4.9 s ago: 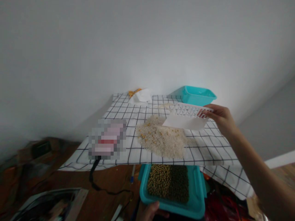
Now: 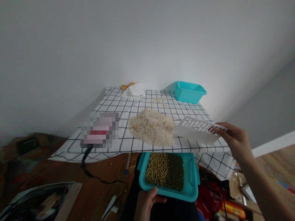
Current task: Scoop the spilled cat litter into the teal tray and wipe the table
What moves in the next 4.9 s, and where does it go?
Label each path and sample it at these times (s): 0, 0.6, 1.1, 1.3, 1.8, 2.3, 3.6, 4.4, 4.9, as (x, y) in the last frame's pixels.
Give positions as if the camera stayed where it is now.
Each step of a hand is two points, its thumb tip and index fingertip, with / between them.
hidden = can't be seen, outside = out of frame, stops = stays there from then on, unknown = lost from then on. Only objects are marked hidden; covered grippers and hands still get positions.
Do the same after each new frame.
white slotted plastic scraper: (199, 131) (188, 125) (205, 135) (207, 138) (210, 144) (198, 136) (170, 119) (163, 135) (165, 136)
teal tray of beans: (168, 174) (168, 174) (168, 175) (168, 174) (169, 174) (167, 174) (149, 171) stops
right hand: (214, 129)/(212, 128) (202, 122)/(201, 122) (220, 132)/(218, 131) (224, 136)/(220, 135) (227, 141)/(224, 139) (214, 132)/(212, 132) (183, 116)/(180, 115) (179, 131)/(175, 131) (180, 133)/(176, 133)

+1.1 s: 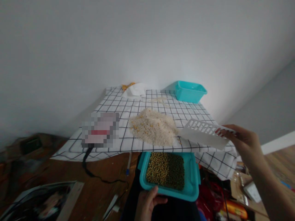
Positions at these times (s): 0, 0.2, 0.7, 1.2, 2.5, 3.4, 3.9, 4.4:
white slotted plastic scraper: (205, 134) (208, 137) (211, 143) (198, 135) (170, 119) (163, 135) (165, 136) (165, 139)
teal tray of beans: (169, 174) (169, 174) (169, 174) (167, 174) (149, 171) stops
left hand: (161, 184)/(160, 188) (160, 183)/(161, 189) (160, 184)/(160, 189) (158, 182)/(157, 188) (142, 181)/(139, 182) (141, 177)/(139, 181) (141, 178)/(140, 179) (143, 178)/(141, 184)
right hand: (220, 131)/(218, 131) (224, 135)/(220, 135) (227, 140)/(225, 139) (214, 132)/(212, 131) (183, 115)/(180, 114) (178, 131)/(175, 130) (180, 133)/(176, 132) (181, 135)/(177, 134)

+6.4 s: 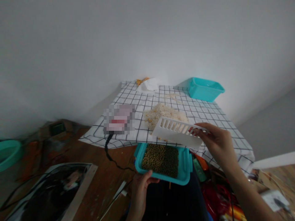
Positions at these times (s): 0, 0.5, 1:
white slotted plastic scraper: (178, 132) (175, 128) (174, 128)
right hand: (194, 130)/(191, 129) (191, 127)/(187, 125) (189, 126)/(185, 125)

